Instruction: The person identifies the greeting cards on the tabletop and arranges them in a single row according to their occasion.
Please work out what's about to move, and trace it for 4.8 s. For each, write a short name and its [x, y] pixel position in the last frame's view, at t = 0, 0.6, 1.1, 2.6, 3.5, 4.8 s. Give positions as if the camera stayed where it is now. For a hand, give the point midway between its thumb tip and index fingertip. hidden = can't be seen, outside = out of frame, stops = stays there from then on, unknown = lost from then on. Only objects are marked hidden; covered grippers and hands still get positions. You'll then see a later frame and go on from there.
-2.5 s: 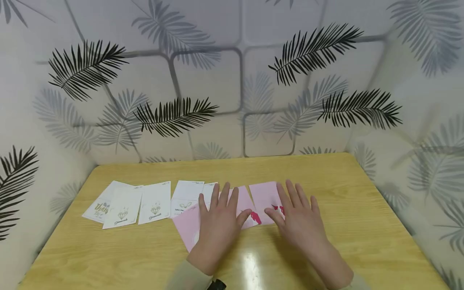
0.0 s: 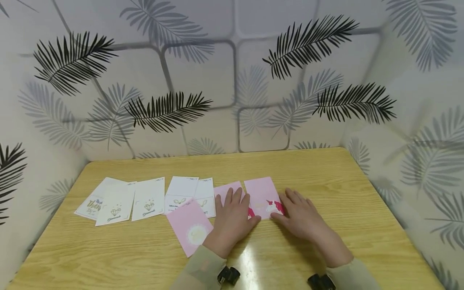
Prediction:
pink unicorn greeting card: [262, 198] [262, 198] [262, 198] [263, 198] [268, 198] [294, 185]
right hand: [273, 199] [273, 202] [273, 202] [271, 197] [278, 189] [302, 182]

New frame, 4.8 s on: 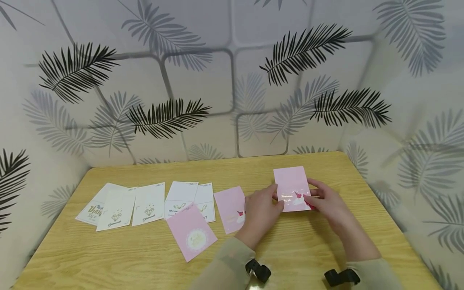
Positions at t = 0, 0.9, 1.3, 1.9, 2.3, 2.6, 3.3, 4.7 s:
pink unicorn greeting card: [292, 188] [305, 191] stops
left hand: [277, 196] [292, 190] [295, 192] [296, 193] [296, 192] [297, 192] [296, 193] [263, 189]
right hand: [301, 185] [314, 187] [314, 189] [314, 189] [314, 190] [315, 191] [316, 192] [307, 183]

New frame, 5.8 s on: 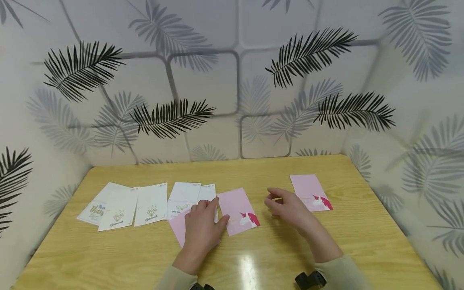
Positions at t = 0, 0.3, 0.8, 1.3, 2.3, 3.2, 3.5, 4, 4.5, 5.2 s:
pink unicorn greeting card: [238, 211] [238, 211] [238, 211] [238, 211] [240, 207] [258, 192] [268, 191] [277, 192] [280, 193] [280, 194]
left hand: [225, 203] [226, 207] [227, 207] [227, 208] [228, 206] [244, 188] [253, 187] [261, 187] [268, 192] [268, 195]
right hand: [265, 192] [259, 194] [256, 196] [254, 196] [253, 199] [272, 187] [281, 187] [289, 189] [292, 191] [292, 192]

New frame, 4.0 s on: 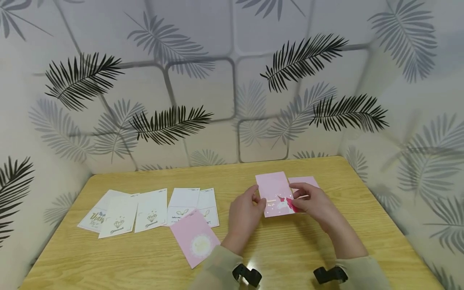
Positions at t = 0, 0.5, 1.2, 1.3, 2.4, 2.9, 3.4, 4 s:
left hand: [259, 190] [267, 194] [266, 197] [266, 197] [266, 193] stops

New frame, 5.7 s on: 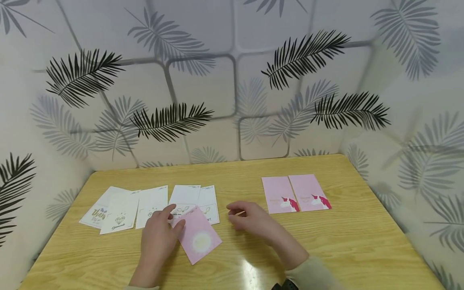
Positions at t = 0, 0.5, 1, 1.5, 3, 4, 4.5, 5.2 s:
pink greeting card with white circle: [196, 234] [196, 234] [195, 234] [195, 235] [195, 235] [195, 232] [197, 231] [205, 221]
left hand: [185, 208] [183, 213] [184, 215] [185, 217] [185, 219] [182, 209] [184, 208] [192, 200]
right hand: [229, 207] [222, 214] [219, 217] [219, 218] [213, 216] [214, 216] [214, 216] [223, 208]

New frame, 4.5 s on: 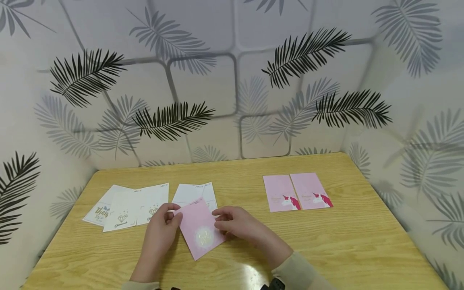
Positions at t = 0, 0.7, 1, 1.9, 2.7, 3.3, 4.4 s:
pink greeting card with white circle: [199, 229] [207, 220] [214, 212] [238, 189] [247, 191] [249, 192] [251, 194]
left hand: [186, 206] [193, 199] [200, 193] [225, 190] [235, 189] [237, 190] [239, 191]
right hand: [216, 214] [224, 206] [230, 200] [251, 184] [260, 186] [263, 191] [263, 193]

